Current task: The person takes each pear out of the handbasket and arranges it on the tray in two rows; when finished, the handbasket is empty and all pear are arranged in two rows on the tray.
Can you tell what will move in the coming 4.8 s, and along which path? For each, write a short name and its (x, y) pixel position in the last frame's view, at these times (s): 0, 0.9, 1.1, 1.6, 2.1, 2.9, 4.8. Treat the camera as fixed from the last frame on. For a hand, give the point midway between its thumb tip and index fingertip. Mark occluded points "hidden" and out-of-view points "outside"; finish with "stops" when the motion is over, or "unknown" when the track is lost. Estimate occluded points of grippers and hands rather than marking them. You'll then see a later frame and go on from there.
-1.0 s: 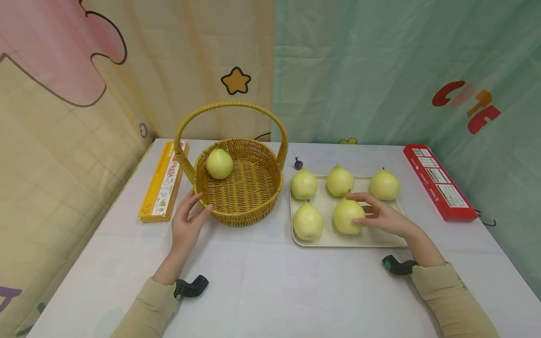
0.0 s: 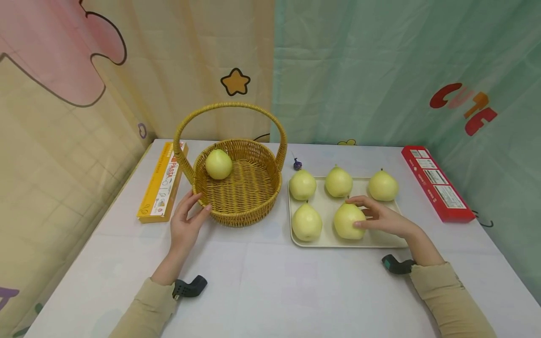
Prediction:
yellow-green pear: (349, 222) (349, 223) (349, 223) (348, 224) (348, 224) (338, 224) (351, 223)

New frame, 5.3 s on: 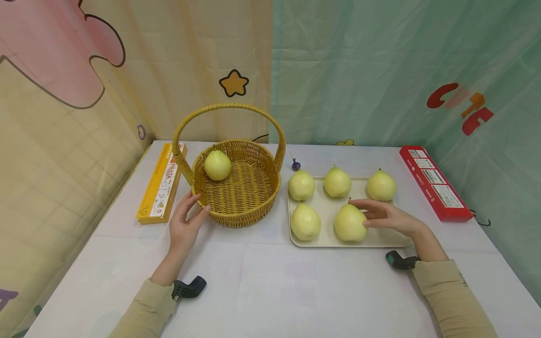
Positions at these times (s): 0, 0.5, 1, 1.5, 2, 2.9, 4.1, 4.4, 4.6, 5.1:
right hand: (358, 214) (358, 216) (359, 215) (366, 180) (265, 125) (217, 137) (208, 150) (207, 152) (208, 153) (209, 157)

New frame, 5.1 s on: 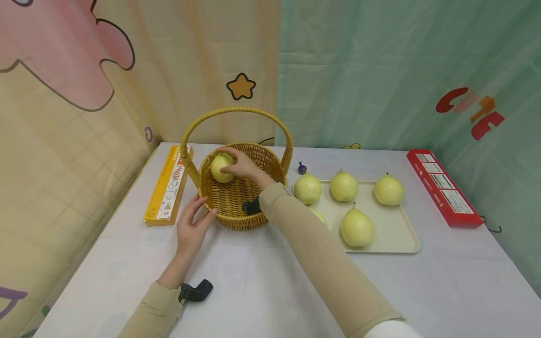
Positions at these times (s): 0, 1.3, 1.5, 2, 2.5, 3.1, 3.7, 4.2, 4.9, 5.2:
yellow-green pear: (223, 168) (223, 171) (223, 171) (222, 173) (219, 166) (232, 184) (306, 174) (367, 181) (395, 197) (397, 203)
right hand: (215, 160) (215, 169) (215, 169) (215, 168) (211, 162) (225, 179) (307, 167) (376, 174) (407, 192) (407, 197)

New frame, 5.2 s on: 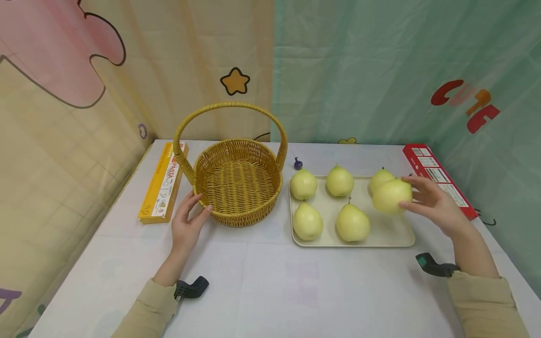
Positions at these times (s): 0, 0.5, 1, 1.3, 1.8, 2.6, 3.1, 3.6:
yellow-green pear: (392, 197) (391, 205) (391, 211) (391, 214) (391, 219) (396, 221) stops
right hand: (402, 191) (400, 198) (399, 204) (399, 206) (397, 209) (398, 209) (399, 212) (399, 214)

